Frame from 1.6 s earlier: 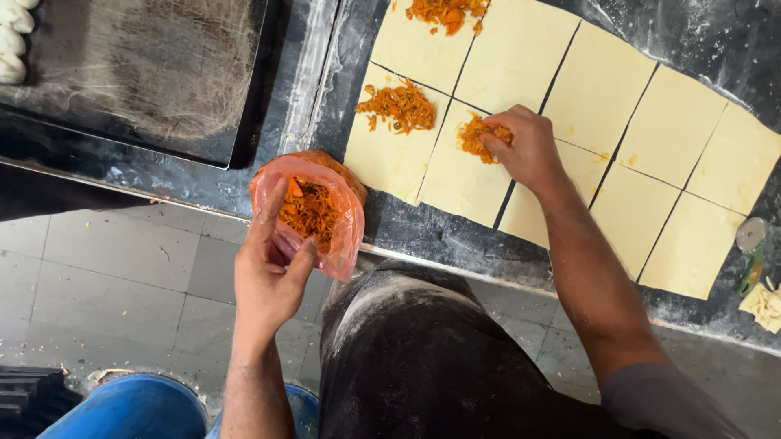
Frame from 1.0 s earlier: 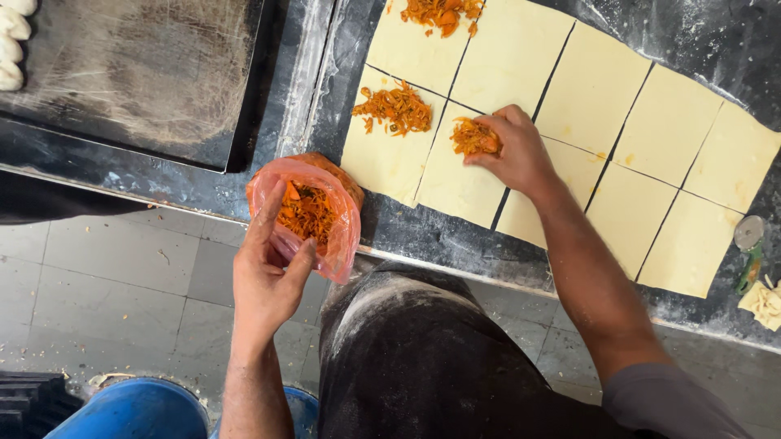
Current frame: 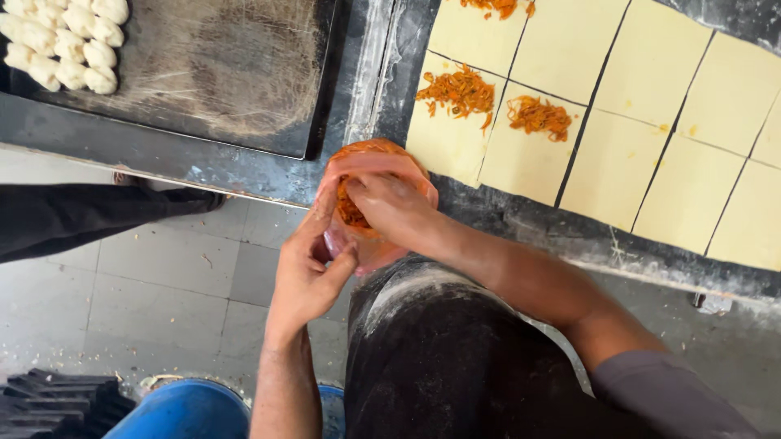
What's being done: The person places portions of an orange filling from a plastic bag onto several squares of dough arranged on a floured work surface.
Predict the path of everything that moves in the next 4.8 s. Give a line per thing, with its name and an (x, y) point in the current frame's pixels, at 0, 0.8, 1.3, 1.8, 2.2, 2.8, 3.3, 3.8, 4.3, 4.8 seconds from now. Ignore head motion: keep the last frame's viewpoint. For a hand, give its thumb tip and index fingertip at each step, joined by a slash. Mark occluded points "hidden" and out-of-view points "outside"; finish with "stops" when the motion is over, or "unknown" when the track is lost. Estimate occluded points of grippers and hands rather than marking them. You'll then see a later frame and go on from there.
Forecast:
pink plastic bag of orange filling: (372, 201) (364, 194) (370, 188) (382, 187) stops
portion of orange filling: hidden hidden hidden (510, 100) outside (575, 4) (579, 7) stops
left hand: (348, 252)/(334, 183) (358, 255)/(344, 191) (368, 238)/(338, 177) (374, 209)/(338, 153) (385, 206)/(342, 153) stops
right hand: (354, 223)/(341, 187) (355, 215)/(349, 189) (355, 219)/(340, 203) (518, 104)/(495, 84) (574, 27)/outside (572, 28)/outside (592, 13)/outside (617, 0)/outside (591, 30)/(597, 7) (587, 36)/(597, 10)

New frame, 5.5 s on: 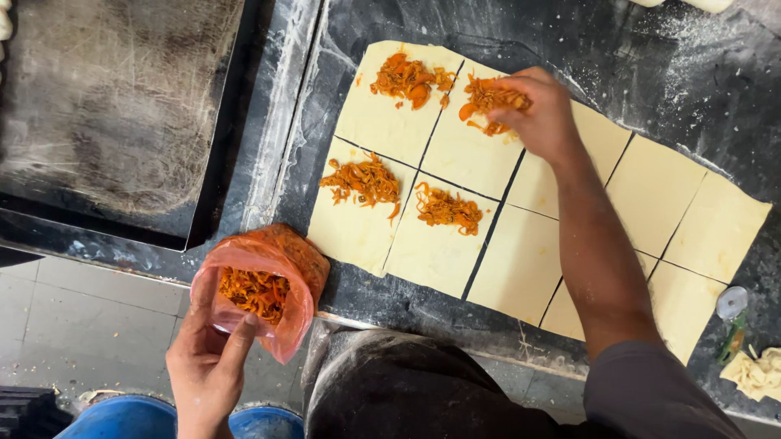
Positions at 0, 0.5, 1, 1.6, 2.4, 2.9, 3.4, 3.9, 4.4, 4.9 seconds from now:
portion of orange filling: hidden hidden hidden hidden (302, 303) (527, 236) (522, 237) (533, 241) stops
left hand: (251, 323)/(211, 271) (250, 324)/(230, 285) (218, 337)/(194, 281) (220, 353)/(210, 292) (242, 324)/(221, 265) (247, 320)/(212, 264) (266, 323)/(222, 272) (263, 329)/(218, 277) (256, 331)/(217, 278) (214, 349)/(191, 291)
right hand: (493, 116)/(495, 86) (527, 106)/(528, 94) (234, 338)/(227, 293) (245, 348)/(241, 286) (305, 311)/(292, 278) (523, 241)/(525, 217) (525, 244)/(527, 223) (552, 250)/(552, 234) (548, 251)/(545, 235) (589, 246)/(591, 239)

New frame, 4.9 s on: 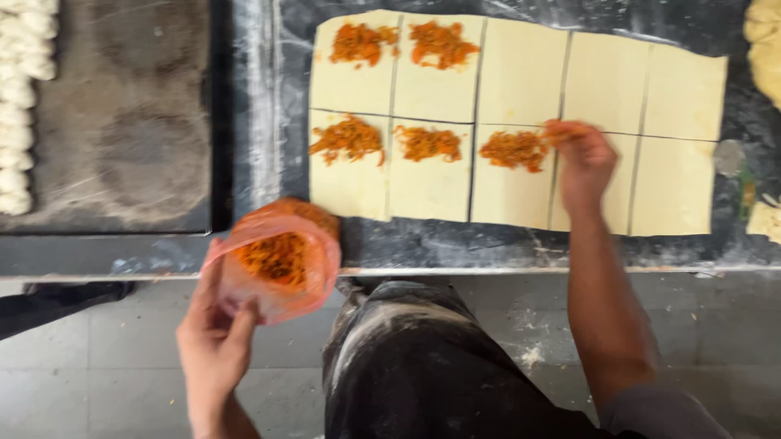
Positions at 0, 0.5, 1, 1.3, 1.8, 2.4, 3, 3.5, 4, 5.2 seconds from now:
pink plastic bag of orange filling: (278, 259) (273, 268) (261, 266) (268, 260) (258, 261) (273, 254) (283, 251) stops
portion of orange filling: hidden hidden hidden hidden (281, 251) (291, 243) (528, 43) (510, 49) stops
left hand: (252, 302)/(219, 250) (266, 313)/(235, 256) (256, 314)/(225, 255) (269, 306)/(243, 248) (259, 296)/(232, 235) (263, 283)/(244, 225) (234, 291)/(204, 284) (281, 352)/(277, 350) (351, 354)/(344, 351) (361, 349)/(352, 341)
right hand: (562, 130)/(561, 122) (287, 270)/(267, 261) (265, 308)/(241, 254) (275, 294)/(255, 260) (272, 262)/(233, 242) (276, 262)/(252, 239) (512, 54)/(518, 35) (503, 59)/(502, 29) (512, 52)/(505, 34) (515, 42)/(505, 30)

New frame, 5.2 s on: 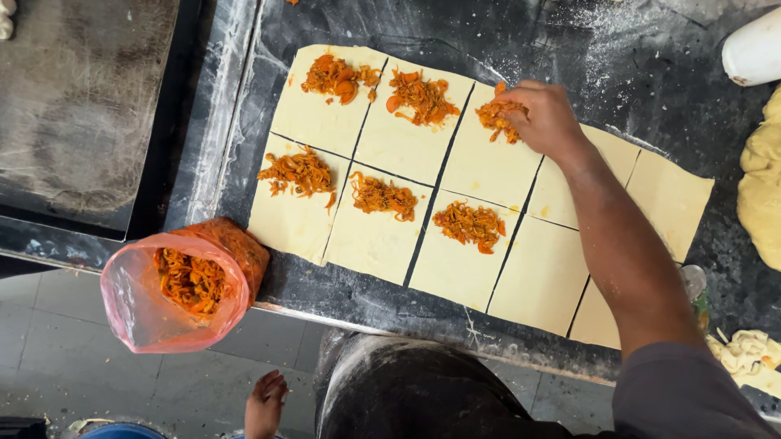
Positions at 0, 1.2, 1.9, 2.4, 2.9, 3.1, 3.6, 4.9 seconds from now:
pink plastic bag of orange filling: (185, 285) (185, 285) (185, 285) (188, 279) (212, 326) (272, 388) outside (769, 380)
portion of orange filling: (500, 117) (515, 122) stops
left hand: (284, 375)/(279, 362) (281, 375)/(276, 365) (119, 383)/(114, 361) (196, 325)/(144, 277) (212, 399)/(191, 299) outside/(290, 333) outside/(649, 433) (759, 425)/outside
right hand: (502, 115)/(495, 100) (536, 120)/(536, 105) (405, 163)/(391, 155) (207, 282)/(198, 263) (192, 329)/(179, 310) (248, 379)/(232, 356) (594, 412)/(586, 384) (752, 382)/(735, 360)

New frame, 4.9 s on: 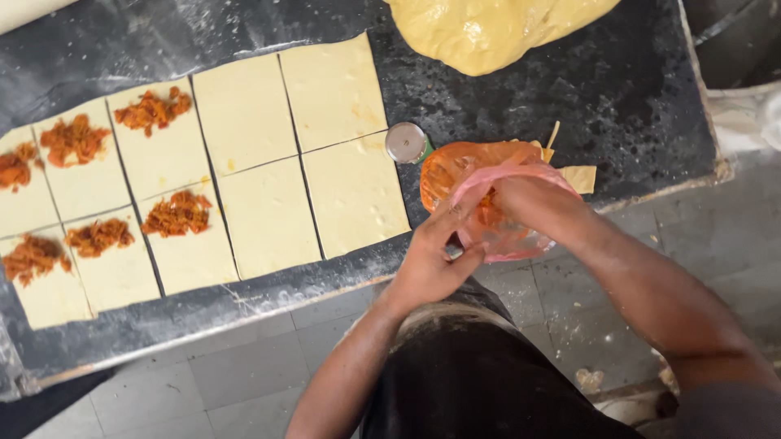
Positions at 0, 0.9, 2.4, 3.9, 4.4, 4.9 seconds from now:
pink plastic bag of orange filling: (491, 198) (485, 194) (518, 160) (518, 160) (477, 172) (473, 190)
portion of orange filling: hidden (478, 202) (252, 196) (261, 192) stops
left hand: (475, 252)/(475, 195) (415, 136)/(405, 115) (254, 313)/(247, 289) (290, 260)/(287, 243) (435, 194)/(437, 178) (442, 246)/(420, 181)
right hand: (486, 208)/(461, 197) (488, 206)/(464, 193) (262, 200)/(239, 183) (312, 166)/(302, 147) (476, 163)/(468, 151) (457, 194)/(444, 184)

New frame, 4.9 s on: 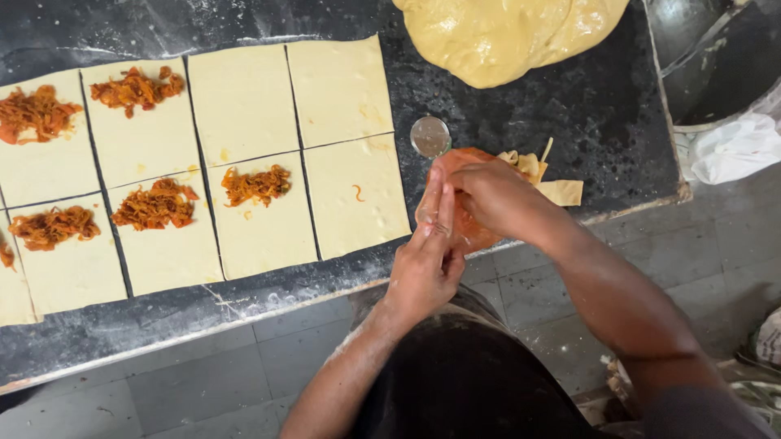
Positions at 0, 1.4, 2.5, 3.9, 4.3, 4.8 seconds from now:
pink plastic bag of orange filling: (470, 199) (491, 201) (496, 198) (464, 177) (377, 172) (377, 172)
portion of orange filling: hidden hidden hidden (519, 157) (303, 69) (234, 84)
left hand: (451, 249)/(442, 181) (472, 261)/(484, 213) (480, 245)/(489, 199) (435, 211)/(441, 163) (337, 255)/(333, 224) (217, 263)/(200, 235)
right hand: (462, 200)/(449, 189) (479, 218)/(467, 196) (489, 215)/(484, 198) (500, 173)/(485, 150) (283, 89)/(284, 66) (232, 102)/(217, 66)

